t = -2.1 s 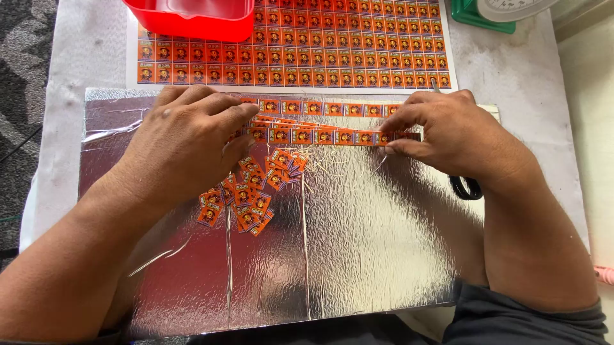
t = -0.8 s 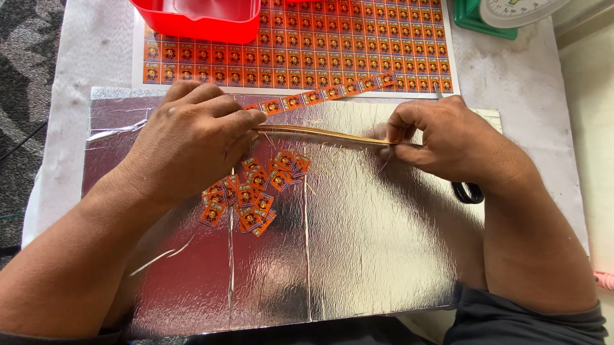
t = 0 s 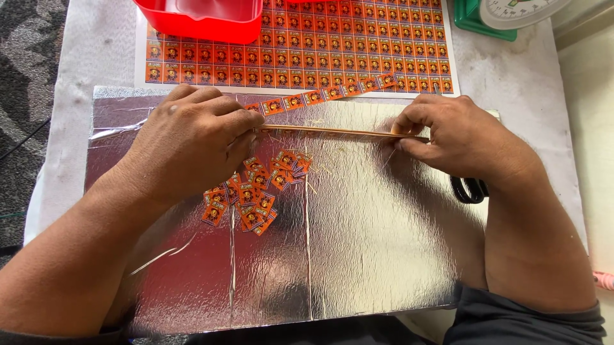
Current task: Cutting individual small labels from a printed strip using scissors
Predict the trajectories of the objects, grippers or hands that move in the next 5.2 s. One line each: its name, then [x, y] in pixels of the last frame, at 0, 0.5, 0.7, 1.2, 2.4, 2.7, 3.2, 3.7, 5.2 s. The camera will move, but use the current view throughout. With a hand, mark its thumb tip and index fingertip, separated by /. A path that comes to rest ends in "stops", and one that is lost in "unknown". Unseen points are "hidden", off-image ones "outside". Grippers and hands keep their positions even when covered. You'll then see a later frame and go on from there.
bundle of orange label strips: [307, 129] [305, 99] stops
pile of thin paper trimmings: [330, 160] [330, 160] [330, 160] [330, 160] [324, 167] [331, 174] [341, 186] [353, 181] [348, 189]
left hand: [256, 134]/[259, 126] [233, 108]/[243, 91] [236, 112]/[246, 98] [241, 113]/[247, 96] [260, 169]/[254, 176] [273, 177]/[267, 177] [268, 180]/[261, 184] [247, 137]/[254, 112] [280, 167]/[276, 165]
right hand: [404, 141]/[399, 138] [392, 97]/[384, 83] [386, 95]/[380, 75] [387, 94]/[383, 73] [338, 160]/[317, 148] [298, 176]/[283, 153] [344, 187]/[337, 175] [347, 138]/[340, 114] [361, 193]/[341, 175]

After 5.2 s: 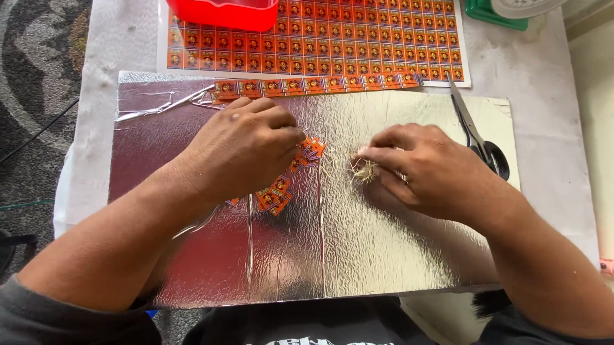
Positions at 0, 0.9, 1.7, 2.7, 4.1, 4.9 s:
pile of thin paper trimmings: [364, 170] hidden [386, 166] stops
small orange cut label: hidden [311, 149] [358, 138] [360, 150] [423, 110] hidden
left hand: [298, 147]/[294, 146] [300, 148]/[293, 150] [316, 147]/[315, 145] [341, 153]/[357, 122] [302, 125]/[306, 107] [320, 147]/[319, 139]
right hand: [376, 173]/[357, 155] [326, 164]/[321, 143] [367, 136]/[360, 128] [367, 150]/[372, 129] [440, 105]/[435, 106] [400, 114]/[404, 105]

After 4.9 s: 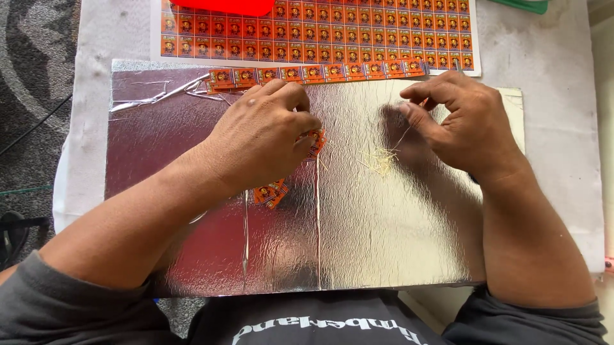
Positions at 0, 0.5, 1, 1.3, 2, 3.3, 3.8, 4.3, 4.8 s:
small orange cut label: hidden hidden hidden hidden [344, 157] [346, 165] [357, 166] [351, 172] [346, 166]
left hand: [316, 141]/[315, 132] [319, 149]/[333, 126] [317, 150]/[332, 126] [313, 143]/[326, 133] [334, 157]/[366, 124] [338, 166]/[364, 122] [327, 151]/[355, 116] [327, 154]/[358, 114] [344, 145]/[356, 104]
right hand: [400, 107]/[404, 97] [397, 110]/[398, 100] [394, 112]/[395, 104] [392, 117]/[392, 108] [356, 156]/[351, 143] [355, 168]/[359, 154] [365, 160]/[372, 146] [359, 167]/[351, 159] [355, 163]/[346, 148]

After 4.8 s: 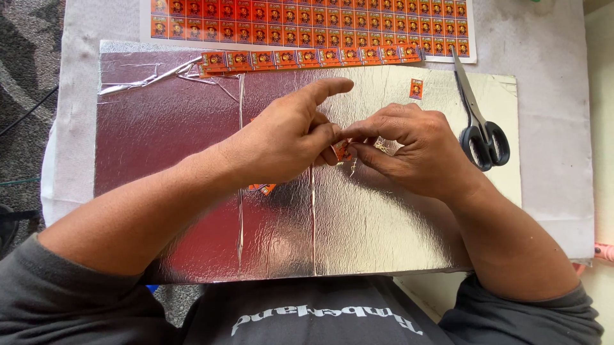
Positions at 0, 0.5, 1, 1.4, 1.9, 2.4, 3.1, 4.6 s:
pile of thin paper trimmings: [384, 147] [384, 147] [384, 147] [384, 147] [384, 147] [385, 142] [364, 142] [383, 148]
small orange cut label: [342, 150] [352, 141] [435, 75] [422, 87] stops
left hand: [340, 129]/[352, 89] [330, 124]/[346, 83] [335, 134]/[348, 132] [334, 136]/[350, 135] [342, 121]/[364, 107] [343, 124]/[360, 91] [284, 137]/[282, 119] [344, 154]/[357, 114]
right hand: [352, 147]/[342, 132] [362, 138]/[362, 132] [444, 71]/[442, 68] [443, 74]/[439, 67] [368, 148]/[366, 125] [357, 129]/[364, 131] [372, 148]/[374, 147] [354, 153]/[355, 146]

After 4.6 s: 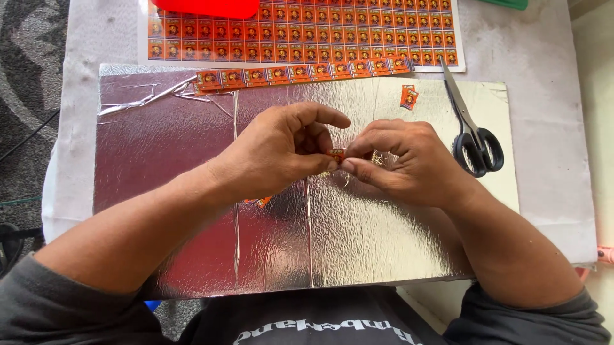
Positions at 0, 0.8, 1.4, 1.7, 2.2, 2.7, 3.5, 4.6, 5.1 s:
small orange cut label: [336, 156] [355, 139] [346, 143] [346, 140] [347, 138] [353, 136] [419, 86] [410, 96] [410, 96]
left hand: [335, 166]/[347, 127] [335, 148]/[343, 138] [340, 153]/[345, 129] [338, 153]/[344, 128] [336, 149]/[342, 120] [342, 148]/[348, 121] [349, 157]/[354, 146] [334, 142]/[338, 135] [328, 130]/[335, 128]
right hand: [344, 165]/[346, 158] [363, 144]/[361, 140] [362, 134]/[357, 137] [352, 148]/[355, 141] [361, 141]/[365, 138] [359, 137]/[360, 134] [424, 82]/[428, 85] [349, 175]/[344, 146] [341, 169]/[336, 147]

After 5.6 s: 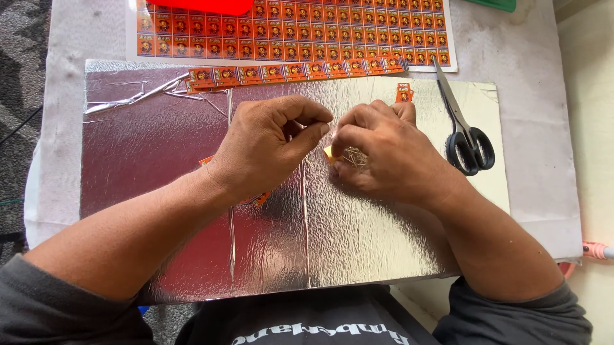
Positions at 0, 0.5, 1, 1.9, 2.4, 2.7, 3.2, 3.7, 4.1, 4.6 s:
small orange label with yellow back: [329, 153] [331, 153] [333, 155] [337, 147] [339, 142] [344, 140] [342, 143] [341, 134] [339, 134] [347, 135]
left hand: [326, 128]/[329, 124] [323, 131]/[329, 126] [323, 136]/[330, 127] [335, 156]/[345, 151] [337, 143]/[336, 139] [334, 142]/[340, 139] [341, 150]/[348, 138] [334, 136]/[336, 138] [336, 141]/[333, 152] [329, 148]/[338, 142]
right hand: [331, 174]/[337, 156] [329, 164]/[326, 145] [337, 171]/[333, 137] [337, 164]/[344, 114] [345, 151]/[347, 139] [354, 138]/[355, 139] [341, 151]/[345, 143] [341, 146]/[349, 138] [364, 120]/[353, 118] [357, 129]/[356, 130]

